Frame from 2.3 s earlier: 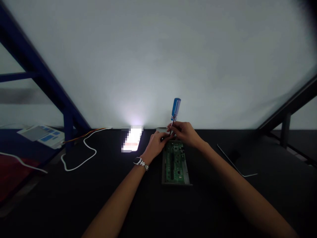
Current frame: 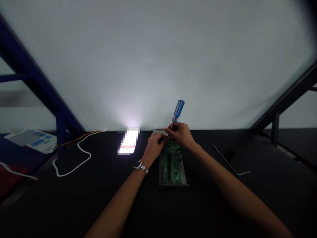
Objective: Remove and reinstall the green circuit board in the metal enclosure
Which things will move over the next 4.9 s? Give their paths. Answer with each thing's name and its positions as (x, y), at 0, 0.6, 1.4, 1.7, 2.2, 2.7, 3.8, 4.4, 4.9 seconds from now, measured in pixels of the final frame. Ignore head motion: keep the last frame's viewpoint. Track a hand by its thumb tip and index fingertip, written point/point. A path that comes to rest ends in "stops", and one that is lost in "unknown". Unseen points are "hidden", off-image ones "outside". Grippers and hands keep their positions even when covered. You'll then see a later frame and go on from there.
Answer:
blue-handled screwdriver: (174, 120) (172, 120) (169, 120) (168, 120) (170, 119) (191, 128) (193, 141) (194, 141) (191, 142)
left hand: (167, 139)/(168, 139) (168, 140)/(170, 138) (167, 139)/(169, 137) (167, 140)/(167, 139) (167, 140)/(167, 138) (161, 151)/(162, 149) (161, 148)/(162, 147) (158, 140)/(159, 140) (156, 145)/(159, 145)
right hand: (165, 130)/(167, 131) (167, 130)/(167, 131) (166, 132)/(163, 130) (166, 131)/(167, 133) (167, 132)/(168, 134) (179, 136)/(179, 135) (182, 142)/(184, 142) (185, 139)/(185, 141) (182, 141)/(182, 144)

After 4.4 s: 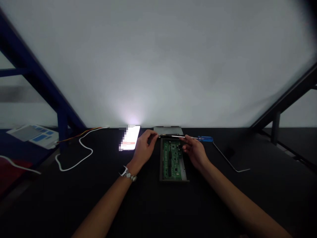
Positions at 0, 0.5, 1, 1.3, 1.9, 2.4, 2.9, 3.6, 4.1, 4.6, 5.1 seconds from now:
blue-handled screwdriver: (194, 138) (191, 139) (189, 139) (192, 137) (197, 131) (182, 116) (174, 119) stops
left hand: (158, 137)/(159, 137) (156, 142)/(159, 142) (156, 142)/(160, 144) (157, 141)/(159, 141) (169, 140)/(173, 140) (171, 137)/(174, 134) (170, 138)/(172, 136) (169, 138)/(170, 138) (170, 139)/(168, 141) (170, 138)/(173, 137) (172, 138)/(170, 140)
right hand: (185, 136)/(185, 138) (181, 138)/(182, 141) (180, 139)/(181, 141) (183, 137)/(184, 139) (188, 134)/(189, 134) (174, 122)/(173, 122) (169, 124)/(167, 126) (169, 124)/(168, 125) (170, 122)/(174, 122) (173, 122)/(171, 122) (169, 126)/(174, 131)

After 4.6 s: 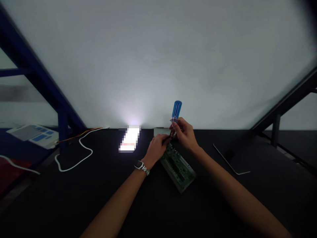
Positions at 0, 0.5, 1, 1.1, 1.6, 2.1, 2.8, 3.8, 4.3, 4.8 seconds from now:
right hand: (173, 123)/(171, 123) (169, 128)/(175, 132) (169, 128)/(167, 132) (169, 129)/(167, 131) (170, 128)/(171, 131) (169, 129)/(174, 132) (169, 129)/(173, 132) (167, 130)/(171, 131) (171, 130)/(168, 130) (171, 130)/(170, 132)

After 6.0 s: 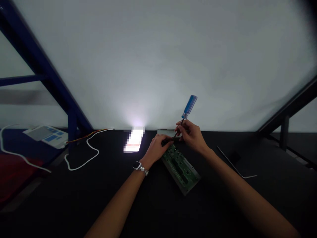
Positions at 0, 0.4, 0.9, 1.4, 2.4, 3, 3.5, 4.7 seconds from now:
blue-handled screwdriver: (184, 118) (194, 118) (190, 137) (190, 140) (188, 142) (190, 141) (190, 140) (206, 131)
left hand: (172, 143)/(173, 140) (170, 145)/(171, 145) (162, 141)/(166, 140) (161, 142)/(160, 143) (159, 145)/(160, 145) (160, 145)/(162, 144) (160, 144)/(162, 145) (182, 159)/(174, 165)
right hand: (178, 127)/(176, 125) (186, 124)/(185, 123) (187, 139)/(186, 136) (187, 141)/(187, 139) (185, 143)/(185, 141) (186, 142)/(188, 139) (186, 142)/(188, 139) (199, 133)/(201, 129)

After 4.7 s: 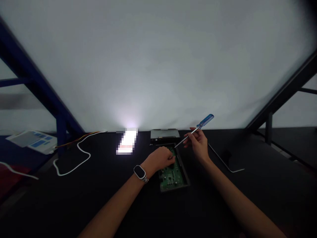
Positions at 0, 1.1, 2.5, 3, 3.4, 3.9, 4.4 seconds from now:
blue-handled screwdriver: (196, 130) (167, 118) (168, 122) (167, 121) (167, 121) (165, 122) (164, 122)
metal enclosure with green circuit board: (173, 169) (172, 162) stops
left hand: (175, 158)/(168, 164) (164, 138)/(167, 135) (161, 142)/(167, 139) (161, 142)/(166, 143) (165, 137)/(167, 135) (165, 138)/(165, 138) (165, 138)/(163, 140)
right hand: (189, 132)/(192, 128) (164, 127)/(165, 126) (165, 122)/(170, 125) (164, 123)/(168, 125) (165, 124)/(165, 123) (162, 128)/(165, 131) (162, 131)/(162, 129)

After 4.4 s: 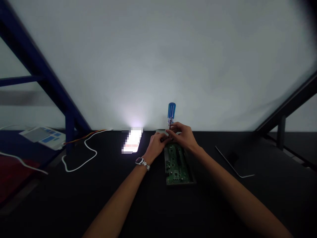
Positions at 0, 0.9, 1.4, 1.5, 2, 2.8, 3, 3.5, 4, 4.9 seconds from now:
blue-handled screwdriver: (170, 122) (173, 121) (173, 120) (172, 120) (171, 121) (172, 120) (171, 121) (172, 121) (173, 121) (178, 118)
left hand: (171, 138)/(169, 141) (170, 139)/(172, 138) (170, 139)/(172, 137) (169, 139)/(172, 137) (170, 140)/(171, 137) (169, 140)/(172, 138) (170, 140)/(170, 140) (170, 141)/(170, 140) (169, 141)/(171, 140) (162, 144)/(166, 144)

